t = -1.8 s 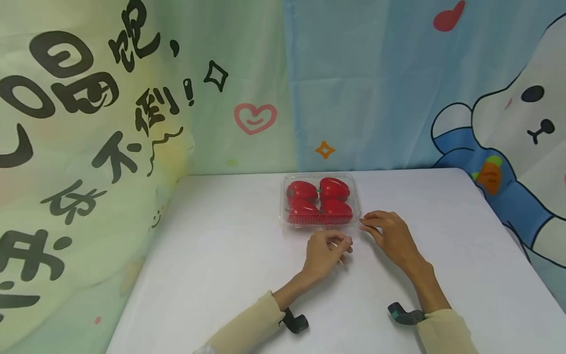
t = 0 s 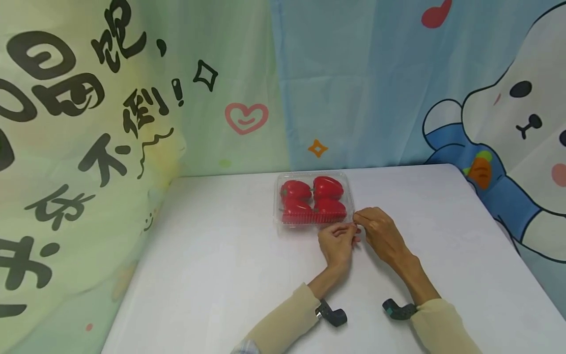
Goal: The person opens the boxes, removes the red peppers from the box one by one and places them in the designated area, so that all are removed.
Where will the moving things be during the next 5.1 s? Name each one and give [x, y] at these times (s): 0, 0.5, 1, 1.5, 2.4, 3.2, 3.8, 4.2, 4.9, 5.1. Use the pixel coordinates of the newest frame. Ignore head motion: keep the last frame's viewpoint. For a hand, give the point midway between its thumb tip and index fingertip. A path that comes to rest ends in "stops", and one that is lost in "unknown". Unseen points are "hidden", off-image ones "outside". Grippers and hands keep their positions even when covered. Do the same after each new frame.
left hand: [360, 224] [360, 222] [359, 222] [359, 221] [358, 221] [360, 221] [310, 215] [279, 213] [283, 222] [282, 226]
right hand: [365, 218] [364, 218] [363, 217] [364, 218] [361, 212] [364, 179] [364, 167] [364, 166] [363, 161] [362, 158]

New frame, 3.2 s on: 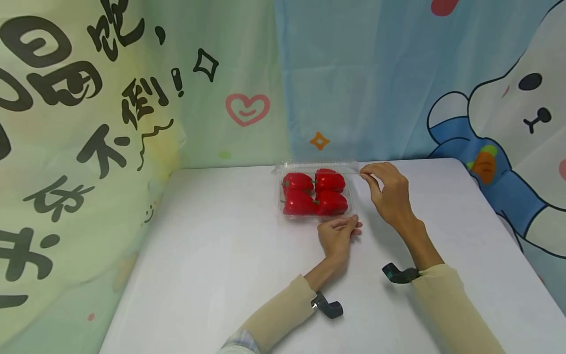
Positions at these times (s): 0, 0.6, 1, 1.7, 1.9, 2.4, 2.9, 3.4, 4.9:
clear plastic clamshell box: [316, 194] [316, 192] [316, 192] [314, 195] [314, 199] [311, 206] [312, 212] [313, 219] [315, 219]
left hand: [361, 216] [311, 210] [280, 207] [284, 216] [283, 220] [279, 230] [280, 239] [280, 245] [281, 249]
right hand: [367, 173] [367, 161] [367, 160] [366, 155] [365, 152] [359, 146] [350, 154] [349, 165] [354, 173]

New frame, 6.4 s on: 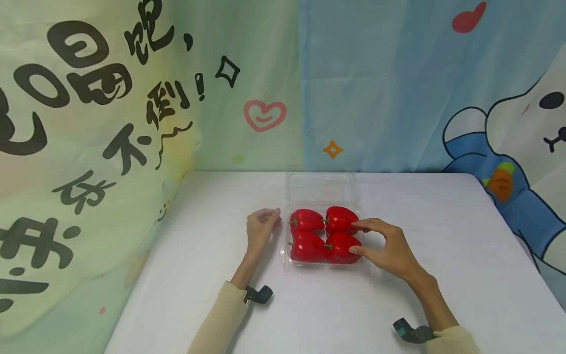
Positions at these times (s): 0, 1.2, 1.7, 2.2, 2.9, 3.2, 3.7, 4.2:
right hand: [357, 235] [351, 245] stops

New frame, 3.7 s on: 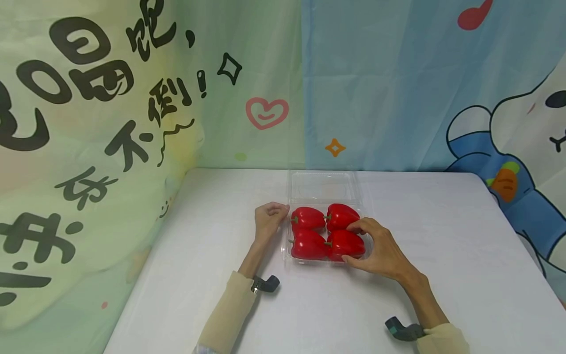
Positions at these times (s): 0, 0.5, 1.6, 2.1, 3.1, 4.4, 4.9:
red bell pepper: [346, 245] [346, 244] [348, 242] [350, 241] [362, 234] [385, 219] [397, 212]
right hand: [350, 243] [350, 241] [354, 236] [355, 236] [368, 230] [391, 216] [404, 207]

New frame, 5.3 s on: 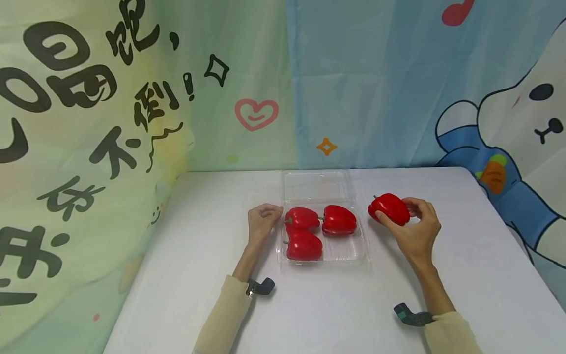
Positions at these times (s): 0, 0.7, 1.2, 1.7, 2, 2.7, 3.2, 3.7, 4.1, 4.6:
red bell pepper: [389, 210] [389, 207] [387, 204] [386, 199] [386, 197] [385, 193] [385, 192] [383, 192] [384, 192] hidden
right hand: [397, 205] [399, 200] [396, 197] [395, 192] [396, 190] stops

